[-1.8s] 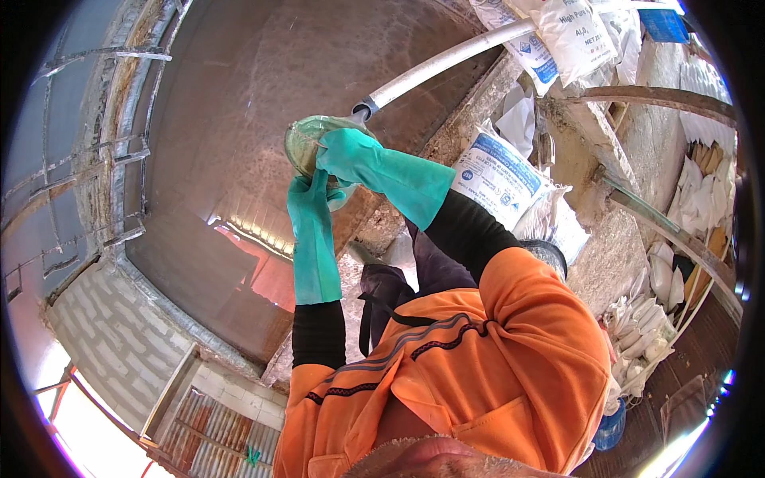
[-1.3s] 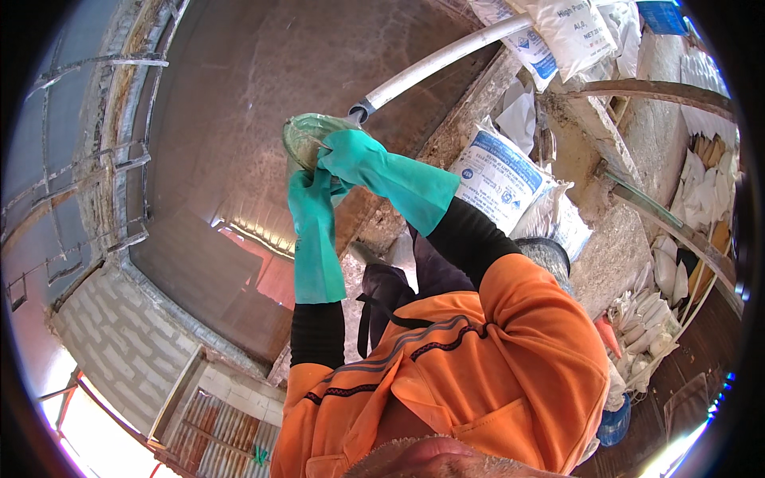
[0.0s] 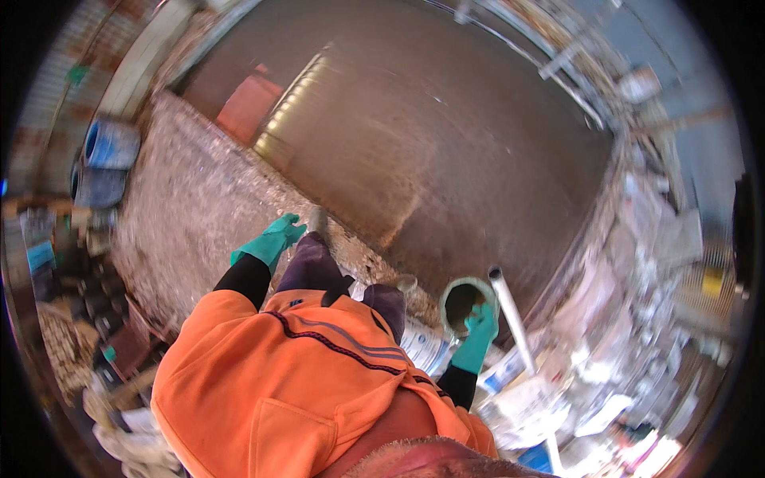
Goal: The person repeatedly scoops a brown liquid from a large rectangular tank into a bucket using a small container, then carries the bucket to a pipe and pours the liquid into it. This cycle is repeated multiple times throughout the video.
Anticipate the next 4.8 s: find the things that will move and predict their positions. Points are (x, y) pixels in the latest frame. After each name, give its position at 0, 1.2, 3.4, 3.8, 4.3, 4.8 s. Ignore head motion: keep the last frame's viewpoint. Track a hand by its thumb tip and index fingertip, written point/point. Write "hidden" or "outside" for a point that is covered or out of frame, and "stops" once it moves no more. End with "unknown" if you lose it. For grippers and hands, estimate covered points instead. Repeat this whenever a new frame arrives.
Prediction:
small green bucket: (467, 307) (238, 82) (259, 101) (241, 104) (240, 119) (295, 186)
left hand: (310, 227)/(304, 221) (153, 152)/(157, 156) (155, 116)/(156, 113) (148, 125)/(147, 131) (182, 83)/(181, 88) (223, 107)/(224, 109)
right hand: (488, 305)/(486, 303) (242, 64)/(246, 66) (258, 98)/(256, 104) (244, 99)/(238, 105) (244, 111)/(237, 115) (291, 162)/(284, 165)

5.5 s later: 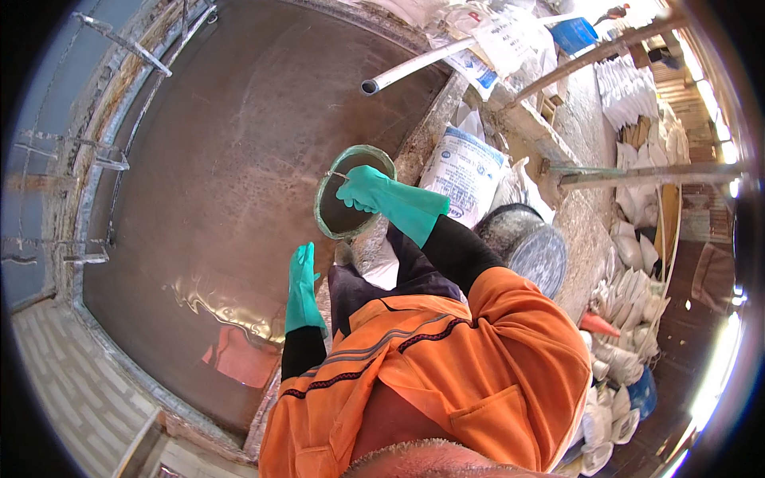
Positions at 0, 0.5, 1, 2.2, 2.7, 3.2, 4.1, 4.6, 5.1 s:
small green bucket: (354, 192) (368, 145) (375, 108) (371, 102) (371, 100) (368, 98) (370, 91) stops
left hand: (309, 248)/(304, 248) (352, 188)/(352, 195) (360, 148)/(361, 157) (358, 133)/(358, 143) (359, 128)/(360, 139) (356, 123)/(357, 133) (356, 114)/(357, 125) (356, 106)/(356, 118) (353, 102)/(353, 115)
right hand: (343, 197)/(351, 205) (370, 155)/(369, 155) (381, 108)/(380, 109) (387, 107)/(381, 106) (386, 103)/(378, 104) (378, 102)/(375, 102) (381, 95)/(377, 92) stops

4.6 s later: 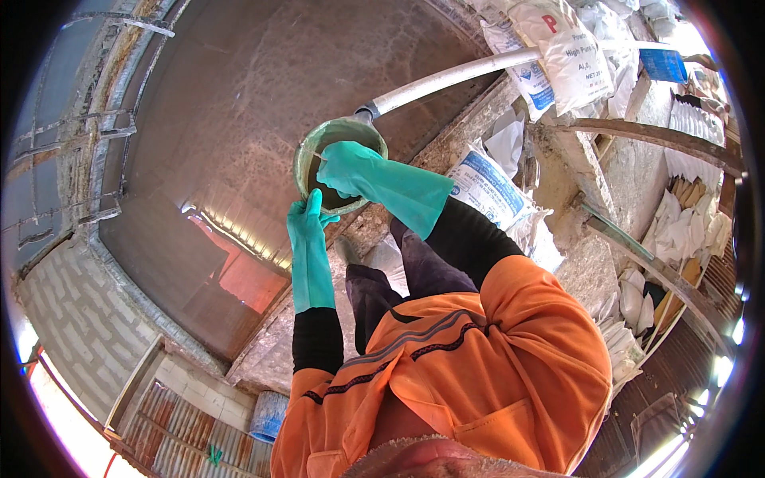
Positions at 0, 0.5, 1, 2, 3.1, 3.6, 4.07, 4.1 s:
small green bucket: (341, 165) (336, 165) (332, 163) (327, 149) (335, 154) (358, 214) (264, 282) (259, 284)
left hand: (316, 191)/(317, 202) (312, 189)/(313, 201) (311, 180)/(313, 192) (317, 160)/(317, 173) (328, 184)/(326, 190) (295, 350)/(300, 350) (316, 389)/(320, 385) (313, 389)/(317, 385)
right hand: (342, 186)/(340, 179) (343, 186)/(337, 182) (331, 179)/(332, 175) (327, 161)/(333, 160) (360, 161)/(364, 154) (341, 188)/(340, 188) (235, 272)/(239, 272) (231, 274)/(236, 274)

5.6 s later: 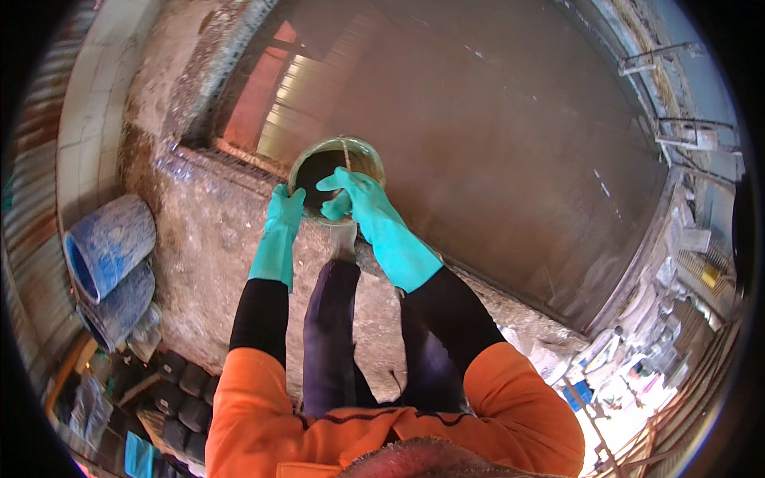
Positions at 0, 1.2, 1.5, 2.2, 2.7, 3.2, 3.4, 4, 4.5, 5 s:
small green bucket: (336, 179) (464, 196) (508, 240) (566, 348) (593, 372) (609, 384) (616, 385) (613, 366) (620, 362) (620, 356)
left hand: (302, 191)/(293, 190) (335, 194)/(326, 178) (243, 265)/(241, 254) (312, 293)/(300, 297) (483, 324)/(466, 327) (538, 325)/(527, 327) (566, 321)/(557, 320) (604, 352)/(601, 347) stops
right hand: (341, 170)/(326, 186) (458, 196)/(452, 203) (508, 237)/(500, 244) (579, 340)/(568, 342) (600, 368)/(594, 370) (613, 381)/(609, 381) (620, 382)/(615, 383) (623, 382)/(620, 383) (629, 380)/(626, 379) (628, 371)/(626, 369)

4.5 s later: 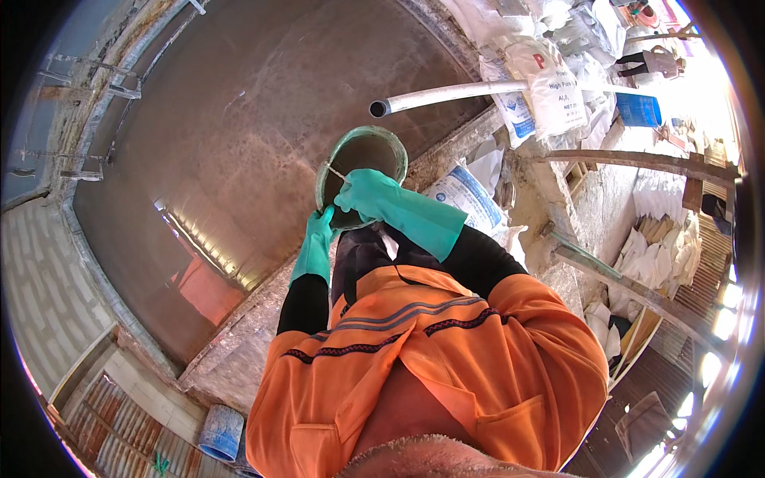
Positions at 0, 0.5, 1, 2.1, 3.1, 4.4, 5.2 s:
small green bucket: (361, 176) (369, 161) (371, 152) (368, 147) (365, 142) (365, 132) (363, 131)
left hand: (331, 205)/(333, 205) (341, 194)/(337, 204) (347, 184)/(344, 193) (344, 176)/(342, 185) (341, 164)/(340, 175) (340, 147)/(338, 160) (340, 138)/(337, 151)
right hand: (345, 209)/(351, 209) (360, 179)/(365, 176) (372, 172)/(370, 166) (374, 164)/(370, 161) (372, 158)/(366, 154) (371, 147)/(364, 145) (368, 144)/(361, 141)

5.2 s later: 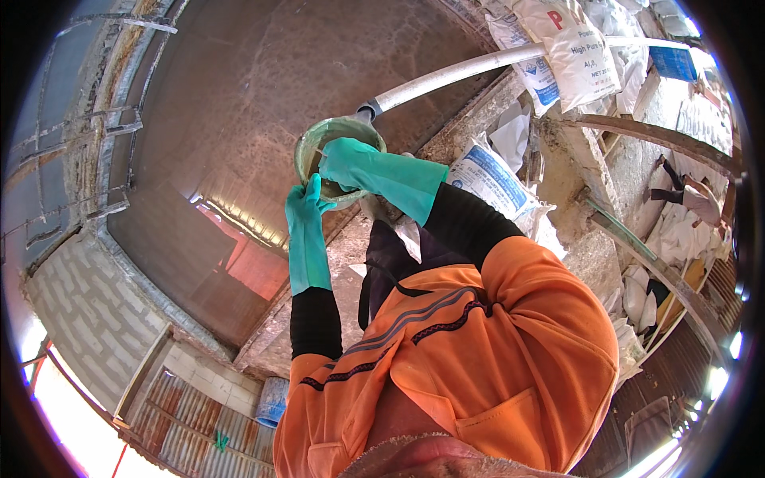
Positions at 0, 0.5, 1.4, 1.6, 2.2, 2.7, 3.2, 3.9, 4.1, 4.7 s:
small green bucket: (339, 163) (336, 158) (337, 145) (340, 138) (355, 136) (395, 177) (413, 184) (447, 169) (437, 162) (335, 181)
left hand: (315, 177)/(317, 188) (315, 168)/(317, 181) (329, 150)/(332, 161) (334, 145)/(337, 156) (327, 158)/(326, 162) (291, 196)/(287, 210) (275, 259)/(274, 267) (356, 191)/(352, 175) (318, 229)/(317, 223) (362, 347)/(369, 344)
right hand: (346, 177)/(340, 174) (335, 170)/(333, 164) (344, 157)/(344, 159) (349, 154)/(350, 159) (361, 154)/(359, 148) (368, 184)/(373, 195) (407, 170)/(403, 178) (457, 162)/(451, 161) (449, 154)/(445, 151) (323, 162)/(324, 165)

